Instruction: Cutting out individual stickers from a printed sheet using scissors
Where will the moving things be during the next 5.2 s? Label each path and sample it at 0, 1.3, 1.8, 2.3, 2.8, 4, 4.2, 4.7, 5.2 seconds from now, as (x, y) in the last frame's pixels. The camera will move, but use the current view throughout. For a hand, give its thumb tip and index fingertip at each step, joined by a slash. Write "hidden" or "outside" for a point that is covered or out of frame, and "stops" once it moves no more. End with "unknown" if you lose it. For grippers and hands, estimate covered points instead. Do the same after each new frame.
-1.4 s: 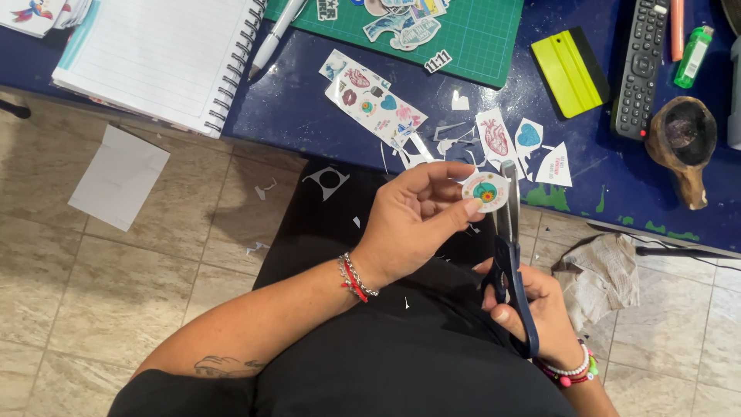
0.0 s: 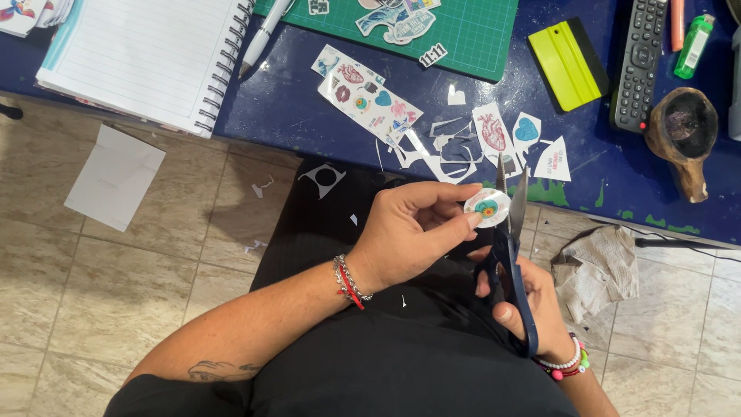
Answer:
navy-handled scissors: (507, 249) (514, 265) (532, 231) (558, 208) (602, 211) (533, 190) (534, 193) (538, 206) (538, 217)
round white sticker with teal and orange design: (487, 208) (472, 214) (463, 183) (417, 3) outside stops
red anatomical heart sticker piece: (492, 132) (492, 132) (492, 132) (492, 132) (495, 133) (549, 51) (560, 94) (558, 135) (561, 156)
left hand: (477, 220)/(480, 191) (463, 219)/(474, 196) (455, 170)/(469, 159) outside (481, 155)/(508, 124) (500, 115)/(537, 59) (518, 126)/(538, 105) (538, 173)/(548, 153) (542, 190)/(551, 170)
right hand: (500, 308)/(473, 259) (512, 317)/(495, 281) (525, 280)/(506, 259) (542, 258)/(522, 227) (579, 254)/(550, 227) (539, 242)/(483, 204) (528, 247)/(486, 203) (528, 272)/(489, 213) (520, 280)/(497, 247)

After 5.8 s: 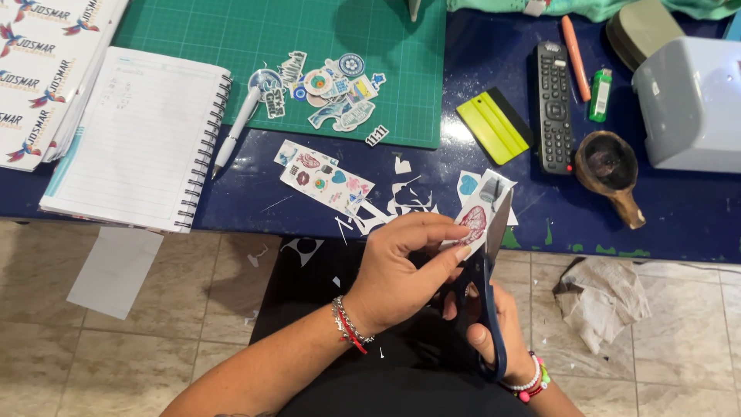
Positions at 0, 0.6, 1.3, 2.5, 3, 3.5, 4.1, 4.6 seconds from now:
navy-handled scissors: (480, 269) (480, 271) (482, 273) (480, 271) (477, 273) (470, 256) (460, 261) (456, 274)
red anatomical heart sticker piece: (472, 224) (470, 223) (475, 231) (467, 237) (458, 230) (443, 198) (424, 206) (423, 228)
left hand: (463, 250)/(467, 238) (456, 246)/(464, 232) (461, 254)/(468, 238) (447, 256)/(462, 242) (429, 241)/(452, 236) (425, 197)/(436, 193) (436, 209)/(431, 204) (436, 235)/(431, 225)
right hand: (474, 331)/(463, 302) (475, 330)/(448, 289) (483, 332)/(450, 287) (483, 334)/(448, 292) (478, 332)/(449, 294) (470, 303)/(450, 284) (459, 320)/(426, 273) (448, 336)/(426, 275)

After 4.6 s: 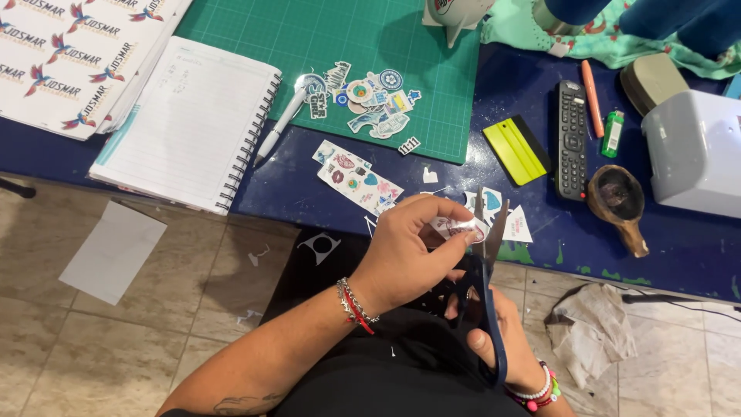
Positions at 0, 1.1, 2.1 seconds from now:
left hand: (474, 236)/(469, 227) (466, 237)/(450, 197) (461, 238)/(465, 199)
right hand: (474, 332)/(448, 278) (476, 333)/(452, 294) (474, 338)/(450, 299)

